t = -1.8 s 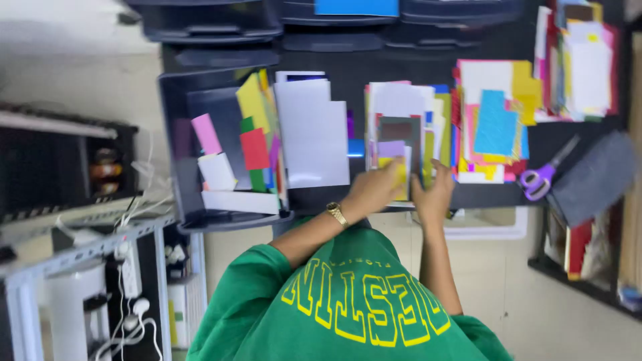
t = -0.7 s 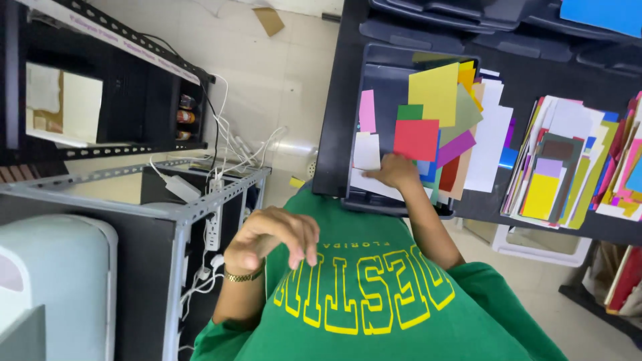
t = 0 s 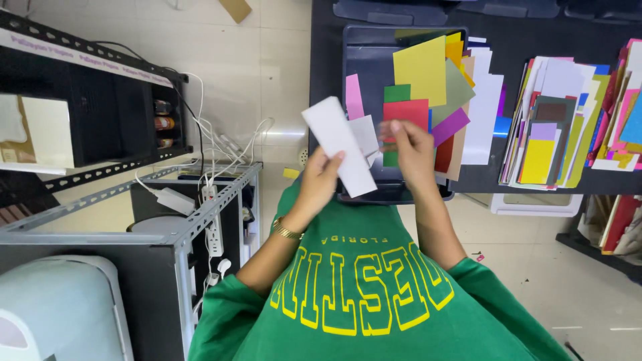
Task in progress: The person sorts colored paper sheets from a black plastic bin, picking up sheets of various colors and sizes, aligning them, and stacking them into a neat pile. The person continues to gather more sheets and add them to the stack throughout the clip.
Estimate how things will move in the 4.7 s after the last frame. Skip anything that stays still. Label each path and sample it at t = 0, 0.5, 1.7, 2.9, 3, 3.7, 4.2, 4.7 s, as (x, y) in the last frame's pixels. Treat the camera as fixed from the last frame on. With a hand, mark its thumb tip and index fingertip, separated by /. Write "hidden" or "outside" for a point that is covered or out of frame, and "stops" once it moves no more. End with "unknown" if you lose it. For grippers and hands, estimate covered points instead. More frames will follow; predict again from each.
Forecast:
long white paper strip: (339, 146) (313, 161) (397, 143) (378, 166) stops
small white card: (364, 135) (378, 139) (372, 158) (345, 187) stops
coral red paper square: (406, 116) (406, 116) (410, 116) (331, 182) (324, 182) (359, 154) (347, 151) (347, 151)
pale yellow paper square: (420, 70) (420, 70) (420, 70) (408, 71) (404, 71) (398, 64) (352, 154) (300, 163)
small light blue and royal blue paper squares: (416, 151) (416, 151) (416, 151) (416, 151) (416, 151) (416, 151) (416, 151) (411, 130)
left hand: (342, 154)/(342, 142) (309, 163)/(307, 145) (371, 161)/(342, 139) (326, 182)/(295, 154) (321, 182)/(302, 155) (355, 188)/(351, 156) (341, 164)/(338, 148) (287, 175)/(267, 147)
right hand: (396, 123)/(384, 124) (379, 156)/(386, 157) (406, 137)/(410, 111) (406, 103)/(412, 93) (405, 95)/(415, 81) (402, 78)/(399, 75) (375, 122)/(365, 105) (406, 113)/(406, 107)

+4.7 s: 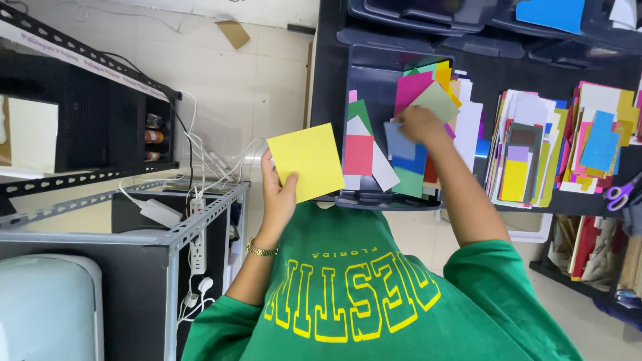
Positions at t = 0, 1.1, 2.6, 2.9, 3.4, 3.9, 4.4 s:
pale yellow paper square: (306, 162) (343, 170) (321, 165) (328, 168) (353, 199) (354, 206) (341, 188)
small light blue and royal blue paper squares: (403, 145) (330, 178) (313, 174) (318, 174) (340, 204) (342, 209) (332, 194)
sage green paper sheet: (435, 104) (435, 104) (371, 143) (389, 145) (348, 159) (347, 165) (330, 150)
left hand: (293, 174)/(275, 146) (329, 190)/(313, 158) (306, 181)/(302, 165) (309, 179)/(304, 158) (326, 205)/(326, 188) (331, 215)/(331, 183) (323, 204)/(321, 178)
right hand: (399, 128)/(399, 124) (377, 177)/(375, 169) (392, 140)/(397, 130) (406, 149)/(413, 138) (398, 156)/(369, 150) (378, 153)/(373, 144) (444, 141)/(456, 119)

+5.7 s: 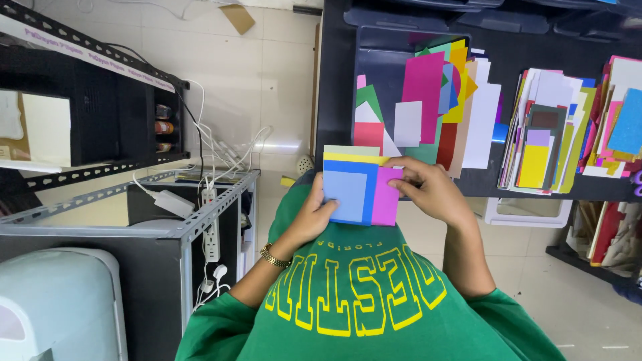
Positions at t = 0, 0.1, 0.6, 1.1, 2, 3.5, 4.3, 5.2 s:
pale yellow paper square: (359, 186) (359, 186) (362, 159) (360, 159) (360, 144) (364, 180) (341, 173) (334, 163)
small light blue and royal blue paper squares: (348, 194) (349, 193) (355, 197) (364, 197) (353, 181) (350, 184) (332, 181) (327, 170)
sage green paper sheet: (352, 150) (352, 150) (357, 147) (362, 148) (348, 136) (359, 143) (323, 141) (316, 128)
purple paper sheet: (385, 196) (386, 196) (397, 196) (406, 182) (388, 163) (381, 186) (360, 172) (353, 162)
magenta paper rectangle: (422, 95) (422, 95) (422, 95) (422, 95) (422, 95) (378, 138) (313, 124) (300, 117)
bunch of larger light blue and blue sheets: (448, 88) (448, 88) (448, 88) (448, 88) (448, 88) (448, 88) (414, 99) (429, 103)
left hand: (339, 204)/(340, 176) (338, 204)/(341, 178) (346, 205)/(338, 167) (353, 205)/(354, 165) (346, 188)/(337, 151) (334, 189)/(338, 154) (320, 189)/(312, 158) (315, 178)/(312, 151)
right hand: (390, 184)/(381, 165) (391, 182)/(380, 165) (403, 176)/(385, 160) (398, 148)/(389, 146) (374, 176)/(384, 147) (403, 127)/(393, 116) (429, 101)/(444, 71) (439, 102)/(438, 76)

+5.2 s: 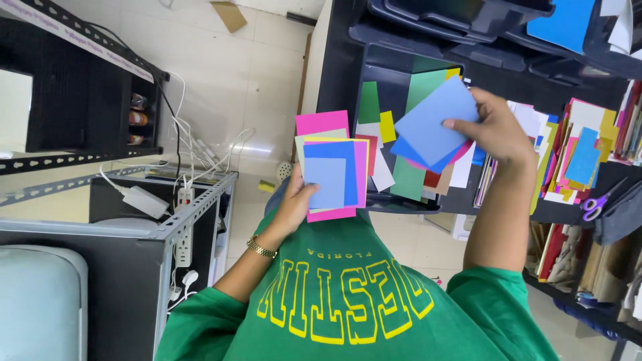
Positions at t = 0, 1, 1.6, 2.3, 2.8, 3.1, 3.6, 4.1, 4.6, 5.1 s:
pale yellow paper square: (336, 172) (349, 185) (334, 189) (349, 188) (366, 179) (575, 171) (517, 169) (529, 166) (529, 166) hidden
small light blue and royal blue paper squares: (328, 178) (341, 171) (335, 192) (348, 189) (369, 184) (542, 183) (513, 187) hidden hidden hidden
sage green paper sheet: (321, 136) (340, 149) hidden hidden (360, 173) (579, 166) (516, 163) (527, 163) (527, 163) hidden
purple paper sheet: (361, 173) (375, 168) hidden hidden hidden (574, 185) (526, 173) hidden hidden hidden
magenta paper rectangle: (323, 124) (339, 135) (318, 189) (342, 187) (346, 163) (600, 158) (514, 149) (525, 150) stops
bunch of larger light blue and blue sheets: (436, 123) (349, 199) (338, 194) (347, 190) (363, 187) (525, 186) (506, 191) (514, 190) stops
long mint green sheet: (415, 140) (415, 140) (415, 140) (415, 140) (415, 140) (415, 140) (415, 140) (415, 140) (415, 132) (391, 126)
large beige-white sheet: (453, 155) (453, 155) (453, 155) (453, 155) (453, 155) (453, 155) (453, 155) (453, 155) (453, 155) (454, 140)
left hand: (316, 186)/(314, 159) (333, 209)/(325, 176) (323, 190)/(321, 178) (342, 188)/(340, 185) (351, 193)/(345, 177) (432, 195)/(434, 168) (457, 184)/(455, 159) (415, 184)/(409, 165) (436, 153)/(422, 123) (404, 145)/(393, 105)
right hand: (445, 123)/(445, 99) (365, 207)/(372, 186) (355, 187)/(359, 184) (368, 190)/(369, 179) (391, 190)/(390, 183) (534, 197)/(541, 198) (523, 197)/(538, 187) (536, 186)/(551, 180) (465, 161)/(469, 153) (450, 159)/(458, 156)

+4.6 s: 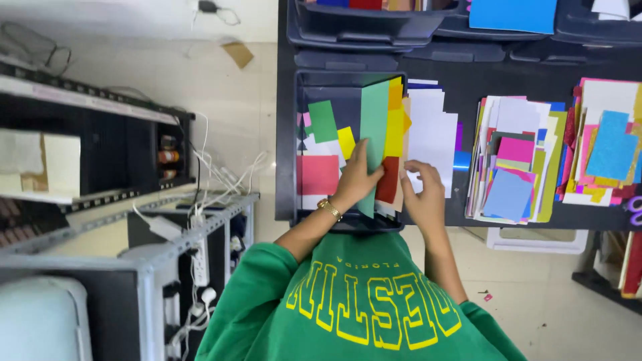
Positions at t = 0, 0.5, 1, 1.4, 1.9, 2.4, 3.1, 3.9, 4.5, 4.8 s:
long mint green sheet: (372, 145) (348, 142) (316, 147) (300, 105) (309, 149) (274, 140) (263, 181) (299, 156) (331, 158) (312, 160)
large beige-white sheet: (402, 150) (399, 152) (484, 152) (313, 118) (316, 143) (471, 151) (420, 141) stops
bright yellow paper sheet: (393, 132) (393, 132) (393, 132) (393, 132) (393, 132) (393, 132) (387, 129) (386, 149) (329, 211) (320, 216)
left hand: (383, 167)/(368, 138) (352, 162)/(337, 123) (312, 151)/(306, 133) (287, 163)/(287, 137) (282, 153)/(290, 152) (268, 156)/(258, 142) (275, 186)/(244, 177) (296, 173)/(264, 139) (305, 203)/(305, 174) (305, 222)/(286, 184)
right hand: (403, 174)/(405, 166) (392, 173)/(399, 169) (465, 215)/(468, 211) (270, 187)/(270, 185) (339, 176)/(358, 157) (483, 177)/(504, 176) (396, 149)/(408, 138) (424, 150)/(424, 145) (348, 188)/(346, 177) (369, 170)/(376, 160)

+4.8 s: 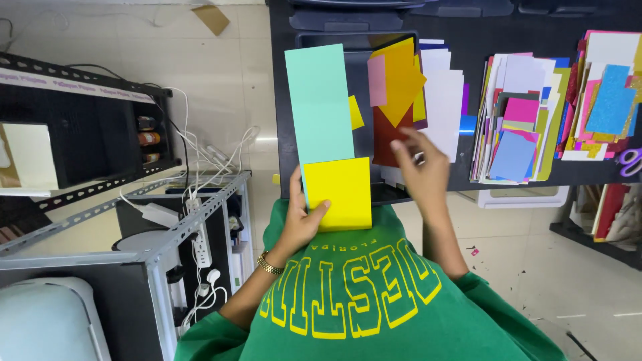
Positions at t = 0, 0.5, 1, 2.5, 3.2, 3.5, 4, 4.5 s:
long mint green sheet: (323, 135) (344, 138) (286, 108) (242, 127) (274, 93) (276, 105) (255, 109) (249, 107)
bright yellow paper sheet: (338, 194) (340, 196) (301, 161) hidden hidden hidden hidden hidden
large red paper sheet: (389, 138) (394, 135) (385, 129) (264, 163) (286, 156) (285, 163) (270, 157) (266, 158)
white paper rectangle: hidden hidden hidden (376, 138) (348, 139) (323, 100) hidden hidden
left hand: (326, 202)/(301, 163) (324, 206)/(312, 166) (286, 170)/(276, 141) (261, 189)/(230, 159) (269, 178)/(247, 142) (268, 181)/(252, 146) (252, 177)/(235, 145) (251, 179)/(231, 148)
right hand: (393, 144)/(399, 133) (406, 139)/(411, 144) (400, 171)/(405, 166) (365, 153)/(377, 139) (346, 177)/(354, 156) (311, 177)/(312, 155) (389, 129)/(393, 113) (388, 122)/(385, 106)

